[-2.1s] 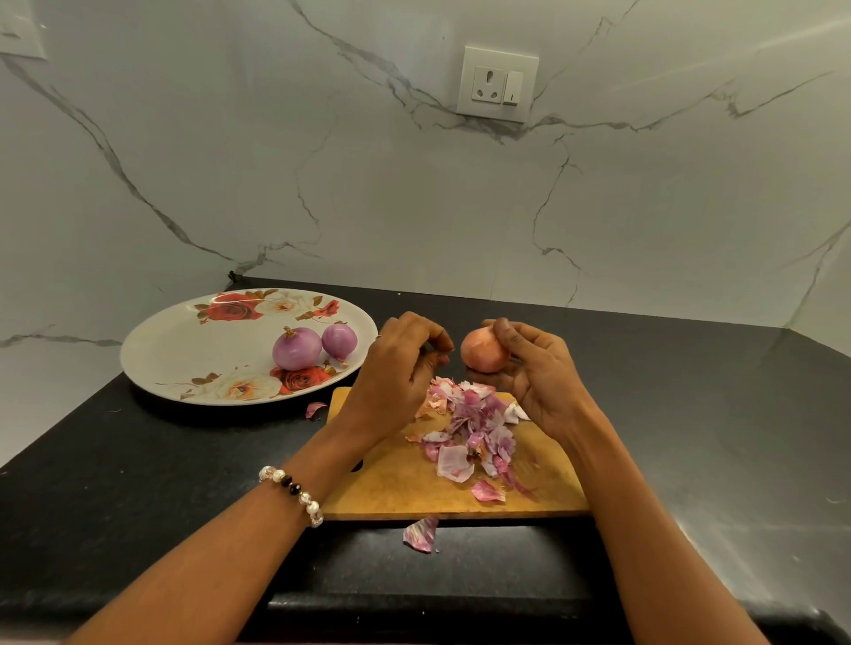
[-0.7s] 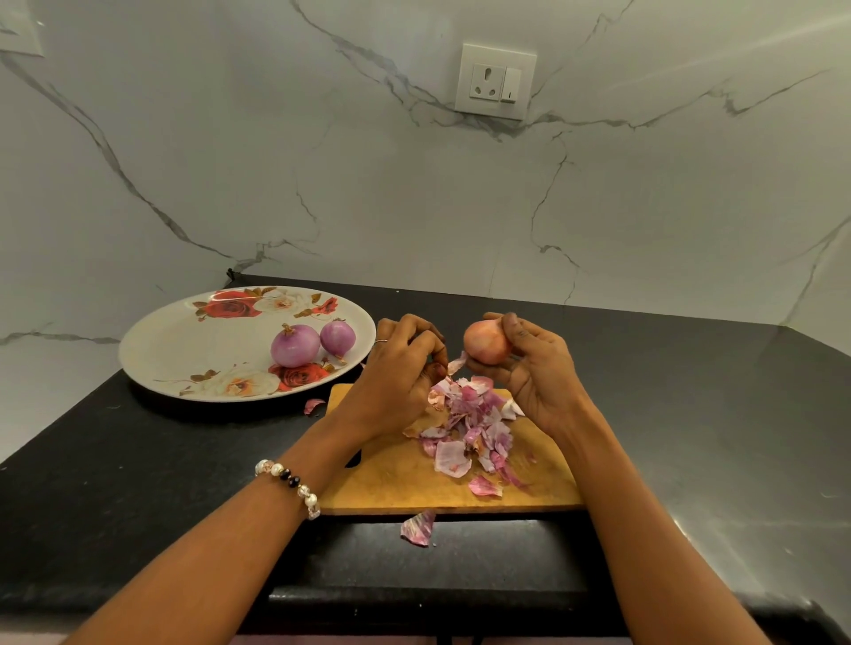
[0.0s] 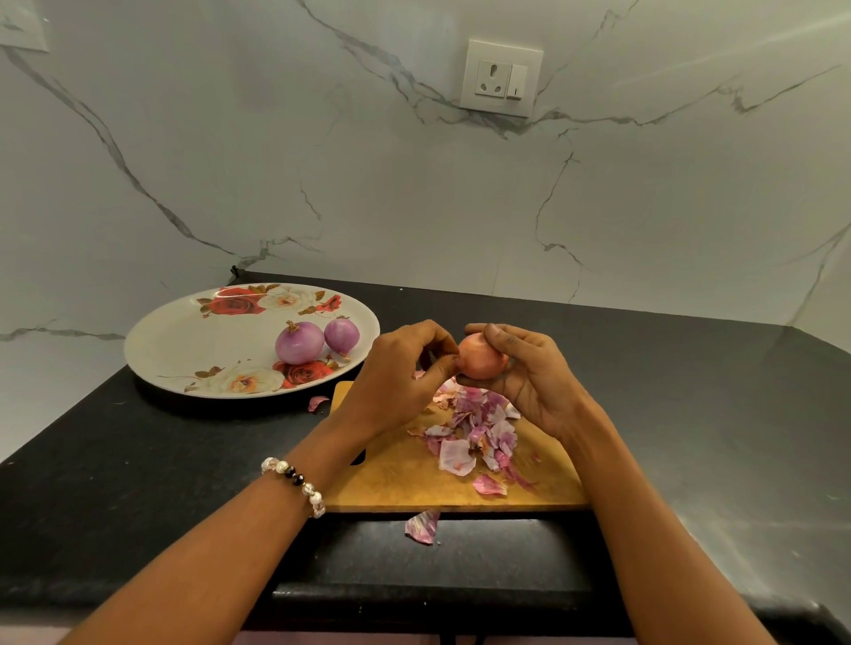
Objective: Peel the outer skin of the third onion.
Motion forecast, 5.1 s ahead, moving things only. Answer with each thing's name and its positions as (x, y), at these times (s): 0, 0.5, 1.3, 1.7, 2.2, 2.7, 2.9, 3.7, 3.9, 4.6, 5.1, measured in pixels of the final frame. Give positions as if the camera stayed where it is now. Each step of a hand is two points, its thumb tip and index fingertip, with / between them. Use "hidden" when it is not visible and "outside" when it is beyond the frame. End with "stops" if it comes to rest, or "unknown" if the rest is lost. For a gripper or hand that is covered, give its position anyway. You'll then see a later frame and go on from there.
small orange-pink onion: (480, 356) (471, 371) (492, 342) (491, 344) (472, 354) (478, 346) (476, 348) (479, 358) (476, 358) (472, 355) (459, 348)
left hand: (459, 357)/(455, 347) (450, 367)/(453, 358) (435, 359)/(446, 352) (430, 333)/(426, 326) (452, 357)/(450, 345) (451, 354)/(453, 357) (444, 350)/(444, 353) (454, 356)/(454, 337) (453, 362)/(449, 357) (469, 367)/(458, 337) (441, 346)/(443, 323)
right hand: (487, 335)/(466, 335) (471, 351)/(457, 347) (507, 319)/(490, 327) (504, 320)/(489, 327) (479, 341)/(461, 336) (493, 329)/(471, 322) (492, 328)/(467, 323) (489, 334)/(465, 331) (487, 334)/(462, 332) (480, 340)/(463, 335) (478, 345)/(465, 332)

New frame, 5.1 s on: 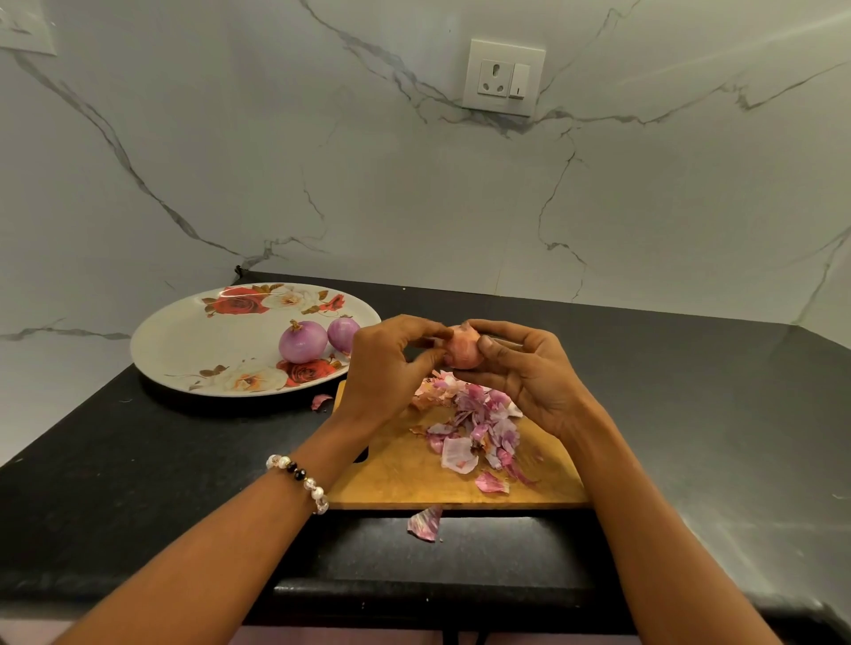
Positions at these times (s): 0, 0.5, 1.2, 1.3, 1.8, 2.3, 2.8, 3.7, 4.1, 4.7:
small orange-pink onion: (461, 347) (459, 354) (472, 346) (472, 346) (475, 347) (465, 349) (464, 354) (485, 340) (472, 354) (494, 337)
left hand: (444, 345)/(445, 322) (448, 352)/(444, 340) (448, 342)/(444, 337) (447, 342)/(440, 337) (472, 360)/(460, 325) (456, 355)/(448, 341) (459, 357)/(450, 340) (447, 347)/(442, 335) (461, 358)/(452, 341) (454, 368)/(457, 361)
right hand: (480, 344)/(467, 331) (477, 352)/(468, 332) (489, 343)/(477, 333) (490, 342)/(477, 333) (483, 341)/(469, 332) (478, 344)/(461, 342) (475, 350)/(460, 343) (501, 325)/(488, 333) (484, 332)/(467, 345) (512, 322)/(494, 330)

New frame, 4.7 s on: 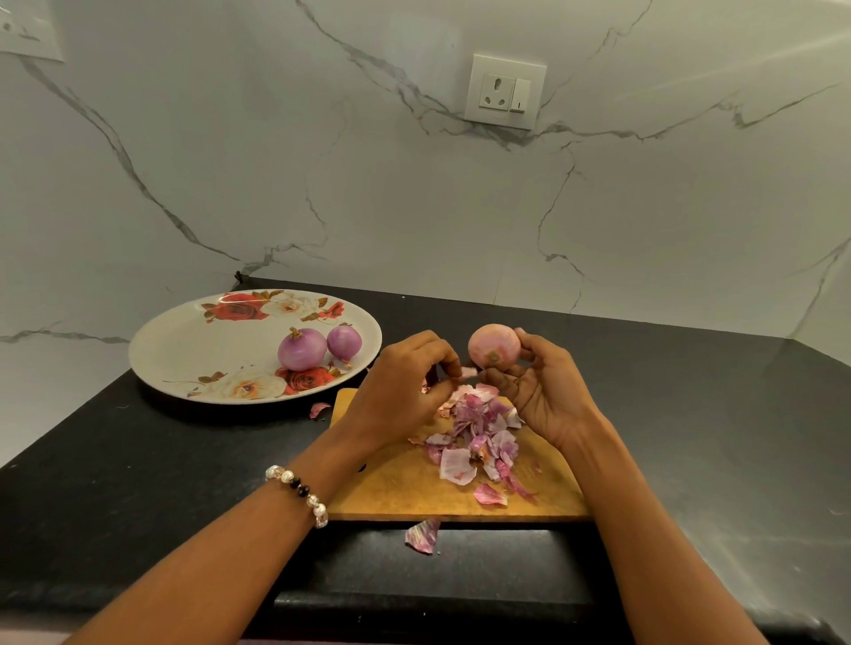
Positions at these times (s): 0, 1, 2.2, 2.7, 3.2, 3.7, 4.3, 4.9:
small orange-pink onion: (493, 347) (450, 346) (456, 356) (455, 358) (453, 361) (458, 355) (455, 352) (460, 366)
left hand: (453, 378)/(457, 371) (432, 335)/(435, 318) (444, 353)/(444, 323) (447, 356)/(444, 328) (451, 360)/(445, 332) (457, 356)/(445, 327) (456, 372)/(449, 324) (451, 365)/(451, 350)
right hand: (511, 333)/(493, 341) (476, 349)/(456, 354) (458, 383)/(461, 331) (454, 386)/(458, 334) (453, 388)/(455, 336) (457, 385)/(461, 331) (468, 371)/(467, 329) (454, 390)/(455, 344)

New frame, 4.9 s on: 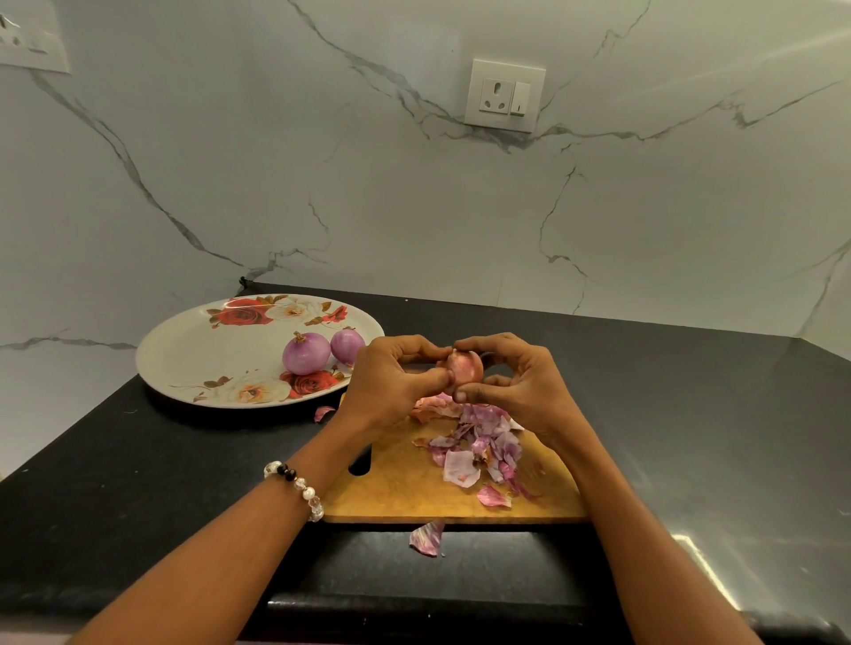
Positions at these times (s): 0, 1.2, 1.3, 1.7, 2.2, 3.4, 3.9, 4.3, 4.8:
left hand: (454, 367)/(453, 352) (438, 362)/(446, 347) (450, 363)/(450, 349) (437, 365)/(444, 358) (443, 361)/(440, 349) stops

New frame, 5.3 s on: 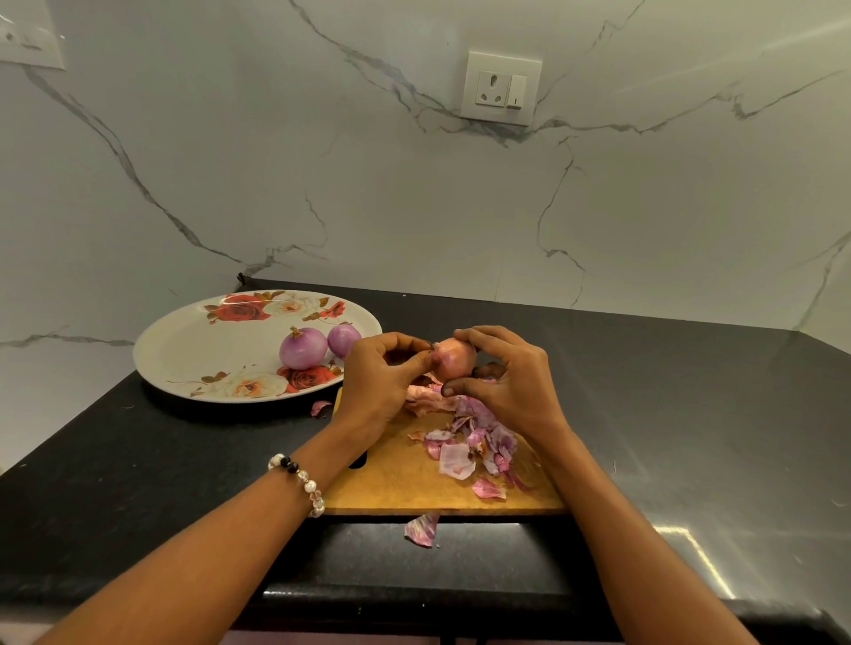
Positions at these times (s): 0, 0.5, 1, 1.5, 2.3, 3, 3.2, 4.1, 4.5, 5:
left hand: (431, 351)/(428, 344) (433, 351)/(433, 349) (430, 354)/(424, 350) (432, 356)/(432, 347) (436, 354)/(433, 349) (423, 345)/(430, 314) (434, 367)/(450, 338) (417, 340)/(420, 333) (415, 336)/(413, 330) (425, 334)/(429, 330)
right hand: (444, 383)/(458, 332) (442, 386)/(456, 335) (442, 387)/(456, 335) (445, 390)/(456, 341) (449, 389)/(460, 338) (450, 386)/(464, 334) (450, 386)/(461, 335) (451, 390)/(447, 336) (455, 376)/(465, 324) (459, 369)/(470, 323)

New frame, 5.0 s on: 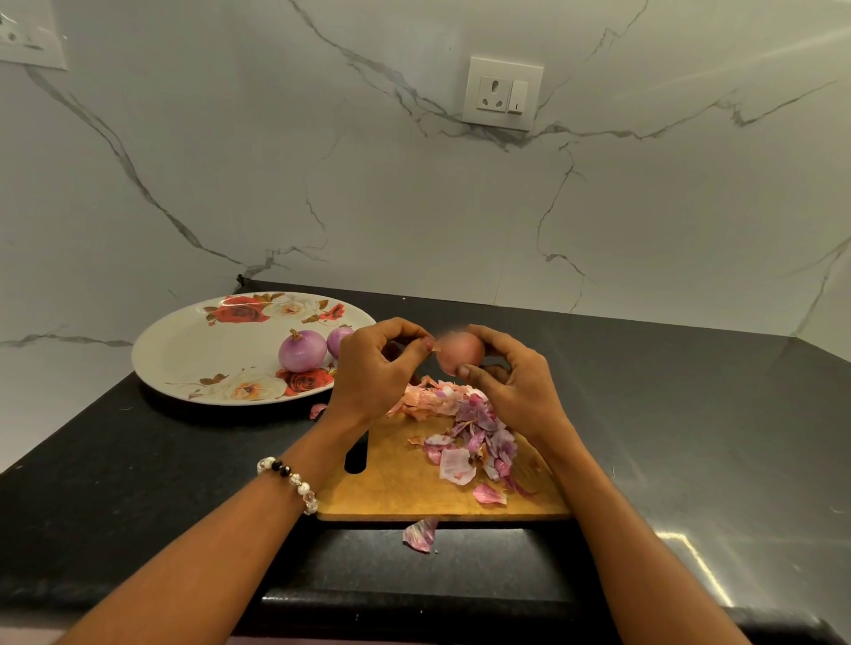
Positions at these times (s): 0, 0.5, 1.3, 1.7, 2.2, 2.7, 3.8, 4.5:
left hand: (425, 338)/(429, 334) (402, 320)/(402, 317) (439, 356)/(432, 335) (437, 355)/(430, 353) (418, 348)/(427, 336) (437, 351)/(432, 328) (446, 358)/(437, 345) (440, 356)/(432, 347)

